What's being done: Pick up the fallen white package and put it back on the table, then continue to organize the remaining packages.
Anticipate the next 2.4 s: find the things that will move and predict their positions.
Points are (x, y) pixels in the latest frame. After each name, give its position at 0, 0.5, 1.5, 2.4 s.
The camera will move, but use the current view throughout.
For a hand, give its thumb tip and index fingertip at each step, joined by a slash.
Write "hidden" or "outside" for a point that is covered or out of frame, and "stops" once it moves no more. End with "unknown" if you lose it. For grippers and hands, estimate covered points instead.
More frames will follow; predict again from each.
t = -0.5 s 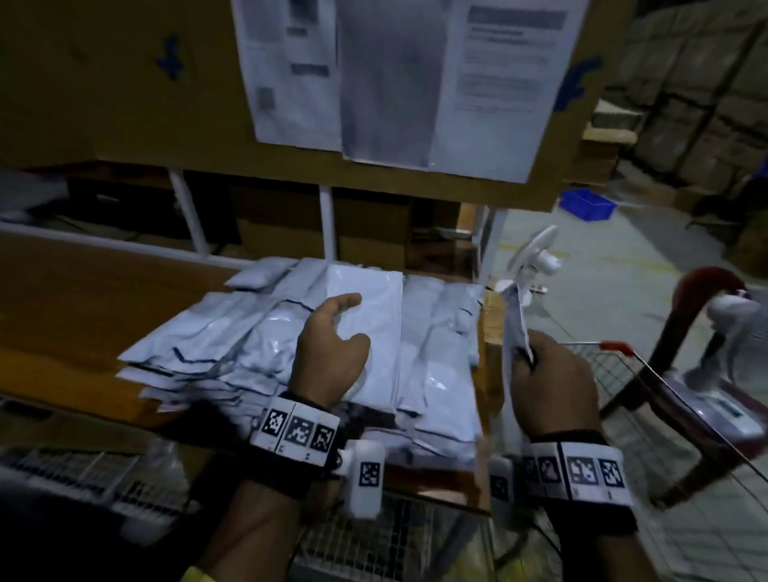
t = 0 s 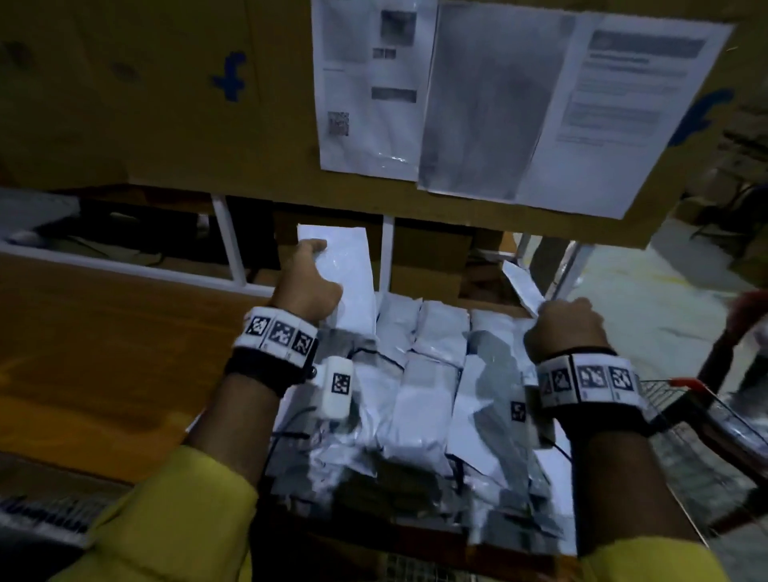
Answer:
flat white package: (341, 278) (361, 288) (366, 310) hidden
flat white package: (527, 295) (468, 276) (443, 313) (440, 324)
left hand: (335, 283)/(324, 244) (356, 289)/(350, 264) (384, 268)/(367, 262) (389, 260)/(384, 223)
right hand: (545, 324)/(545, 308) (473, 289)/(463, 258) (452, 284)/(461, 295) (467, 369)/(474, 346)

